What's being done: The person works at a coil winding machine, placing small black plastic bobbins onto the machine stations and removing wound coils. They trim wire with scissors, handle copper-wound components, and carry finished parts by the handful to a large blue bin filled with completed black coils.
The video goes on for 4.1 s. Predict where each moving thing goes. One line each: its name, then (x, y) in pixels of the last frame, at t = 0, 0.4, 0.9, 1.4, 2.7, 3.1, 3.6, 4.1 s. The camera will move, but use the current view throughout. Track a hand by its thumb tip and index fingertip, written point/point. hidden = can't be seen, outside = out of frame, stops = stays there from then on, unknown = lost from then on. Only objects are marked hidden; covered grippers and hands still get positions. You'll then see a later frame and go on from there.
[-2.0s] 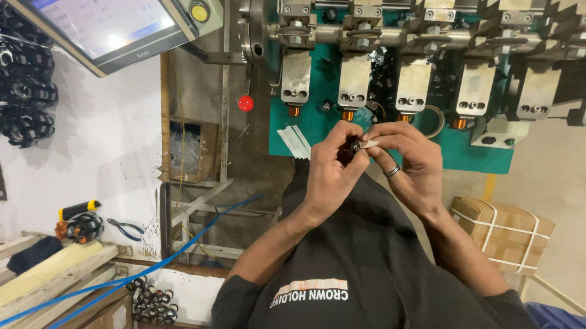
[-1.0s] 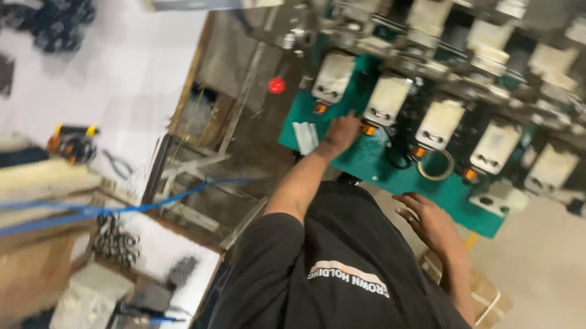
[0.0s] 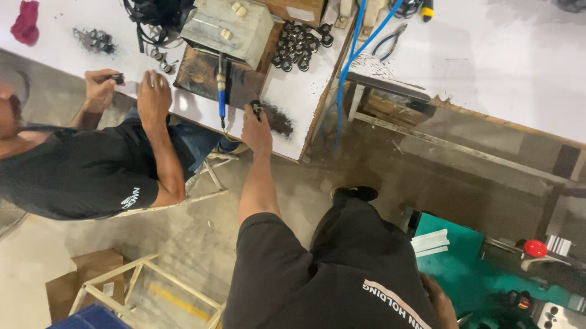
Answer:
copper-wound coil: (256, 109) (261, 113) (266, 118) stops
left hand: (263, 109)/(248, 102) (283, 104)/(253, 88) (396, 162)/(396, 161) (398, 243)/(400, 244) outside outside outside (482, 296)/(501, 296)
right hand: (415, 284)/(416, 263) (414, 290)/(414, 264) (399, 295)/(394, 287) outside outside outside outside (419, 282)/(411, 275)

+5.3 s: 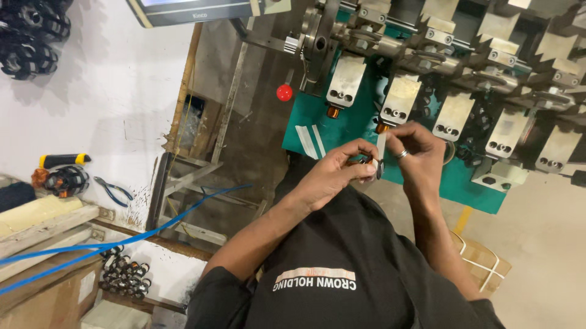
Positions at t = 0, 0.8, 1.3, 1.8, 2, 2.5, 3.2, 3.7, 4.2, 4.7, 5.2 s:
copper-wound coil: (373, 168) (390, 163) (378, 154) (249, 158) (226, 200) (182, 286) stops
copper-wound coil: (434, 144) (434, 144) (434, 144) (434, 144) (434, 144) (434, 144) (415, 158) (426, 165) (405, 173) (403, 172) (365, 167)
white tape strip: (381, 146) (406, 142) (386, 153) hidden hidden hidden hidden hidden hidden hidden hidden
left hand: (371, 168)/(376, 158) (398, 172)/(395, 153) (391, 157)/(385, 151) (254, 158)/(246, 159) (188, 254)/(173, 260) (313, 167)/(311, 158) (411, 169)/(405, 150) (412, 174)/(415, 151) (385, 176)/(394, 149) (388, 181)/(397, 156) (354, 176)/(356, 145)
right hand: (390, 152)/(392, 149) (406, 158)/(411, 143) (385, 166)/(392, 158) (372, 166)/(367, 161) (380, 165)/(377, 166) (438, 153)/(432, 158) (406, 166)/(438, 159) (395, 190)/(432, 165) (400, 160)/(401, 161) (391, 192)/(389, 184) (359, 165)/(354, 165)

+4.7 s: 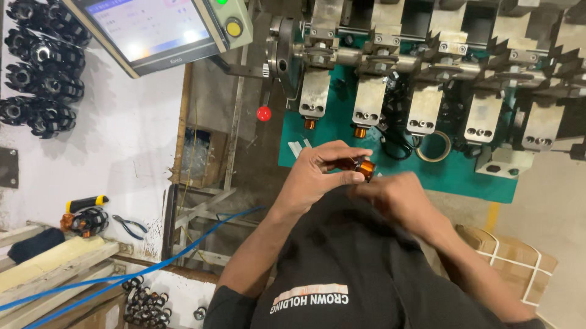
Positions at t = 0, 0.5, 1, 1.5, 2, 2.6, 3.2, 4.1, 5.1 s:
copper-wound coil: (364, 168) (330, 169) (246, 139) (249, 135) (283, 153) (335, 172) (311, 160) hidden hidden
copper-wound coil: (360, 132) (360, 132) (360, 132) (360, 132) (360, 132) (360, 132) (360, 132) (360, 132) (357, 168)
white tape strip: (307, 143) (307, 143) (307, 143) (311, 155) (292, 141) (327, 152) (305, 156) hidden hidden
left hand: (365, 181)/(370, 155) (333, 180)/(331, 151) (250, 151)/(248, 138) (257, 147)/(256, 133) (296, 164)/(293, 147) (342, 177)/(343, 162) (332, 159)/(326, 159) (205, 244)/(194, 246) (361, 172)/(353, 149)
right hand: (377, 191)/(374, 184) (346, 170)/(342, 171) (326, 172)/(326, 175) (329, 171)/(325, 179) (328, 167)/(328, 177) (344, 152)/(346, 150) (330, 171)/(326, 162) (321, 194)/(304, 187) (361, 175)/(366, 157)

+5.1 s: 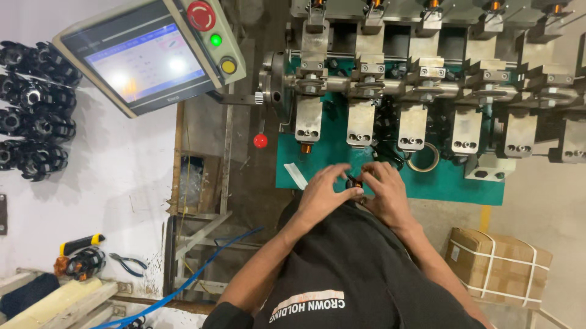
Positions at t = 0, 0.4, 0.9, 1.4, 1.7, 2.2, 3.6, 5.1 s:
copper-wound coil: (355, 186) (364, 179) (350, 183) (359, 196) (330, 183) (231, 175) (321, 188) hidden
copper-wound coil: (306, 148) (306, 148) (306, 148) (306, 148) (306, 148) (306, 148) (306, 148) (361, 194)
white tape strip: hidden hidden hidden hidden hidden (300, 177) (335, 181) hidden
left hand: (359, 189)/(349, 167) (358, 189)/(358, 168) (351, 195)/(353, 173) (358, 198)/(357, 181) (330, 191)/(324, 162) (232, 185)/(231, 174) (341, 186)/(333, 179) (364, 198)/(363, 180)
right hand: (358, 191)/(362, 174) (359, 197)/(359, 171) (364, 211)/(356, 206) (377, 181)/(360, 171) (336, 175)/(332, 173) (310, 185)/(309, 190) (339, 182)/(339, 176) (354, 204)/(365, 171)

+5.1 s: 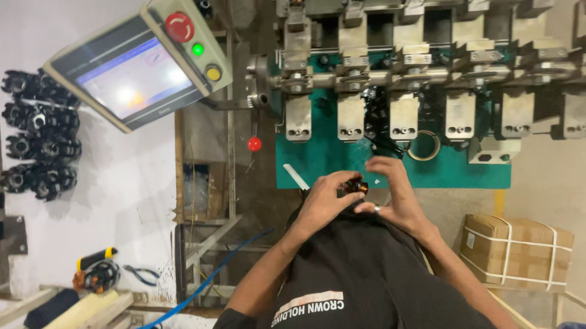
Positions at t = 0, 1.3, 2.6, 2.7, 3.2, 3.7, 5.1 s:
copper-wound coil: (358, 187) (350, 183) (287, 180) (302, 180) (368, 174) (401, 171) outside
white tape strip: hidden hidden (299, 168) (324, 161) (364, 174) (408, 163) hidden
left hand: (362, 192)/(359, 173) (353, 194)/(353, 171) (289, 187)/(285, 172) (300, 186)/(298, 172) (364, 178)/(367, 167) (407, 173)/(405, 165) (221, 318)/outside
right hand: (352, 198)/(360, 165) (366, 199)/(352, 194) (318, 189)/(321, 191) (329, 193)/(335, 198) (389, 189)/(397, 195) (415, 162)/(414, 149) (356, 181)/(345, 177)

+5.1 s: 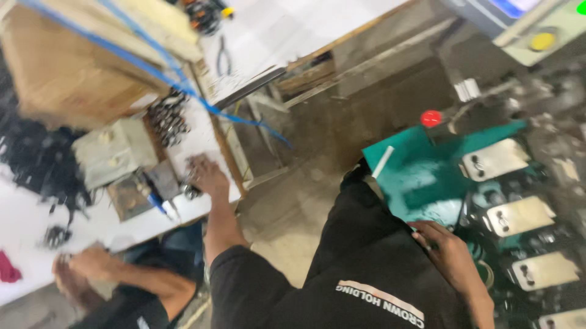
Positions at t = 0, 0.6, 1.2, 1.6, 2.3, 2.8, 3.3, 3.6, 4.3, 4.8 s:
handful of black bobbins: hidden hidden hidden hidden (446, 190) (443, 260) (458, 286) (461, 300) (456, 296) (465, 306)
black plastic bobbin: hidden hidden hidden hidden (461, 298) outside outside outside stops
black plastic bobbin: hidden hidden hidden hidden hidden hidden hidden (481, 317) outside outside
left hand: (216, 154)/(198, 143) (421, 192)/(446, 176) (501, 209)/(519, 204) (497, 202)/(509, 191) (464, 183)/(464, 191) (468, 251)/(459, 271) (484, 284)/(472, 299) (487, 305)/(492, 308) (477, 302)/(474, 301) (466, 319)/(477, 313)
right hand: (416, 237)/(413, 224) (414, 266)/(415, 258) (435, 279)/(439, 273) (482, 243)/(495, 241) (460, 292)/(466, 283) outside outside outside/(493, 322) outside (476, 323)/(458, 302)

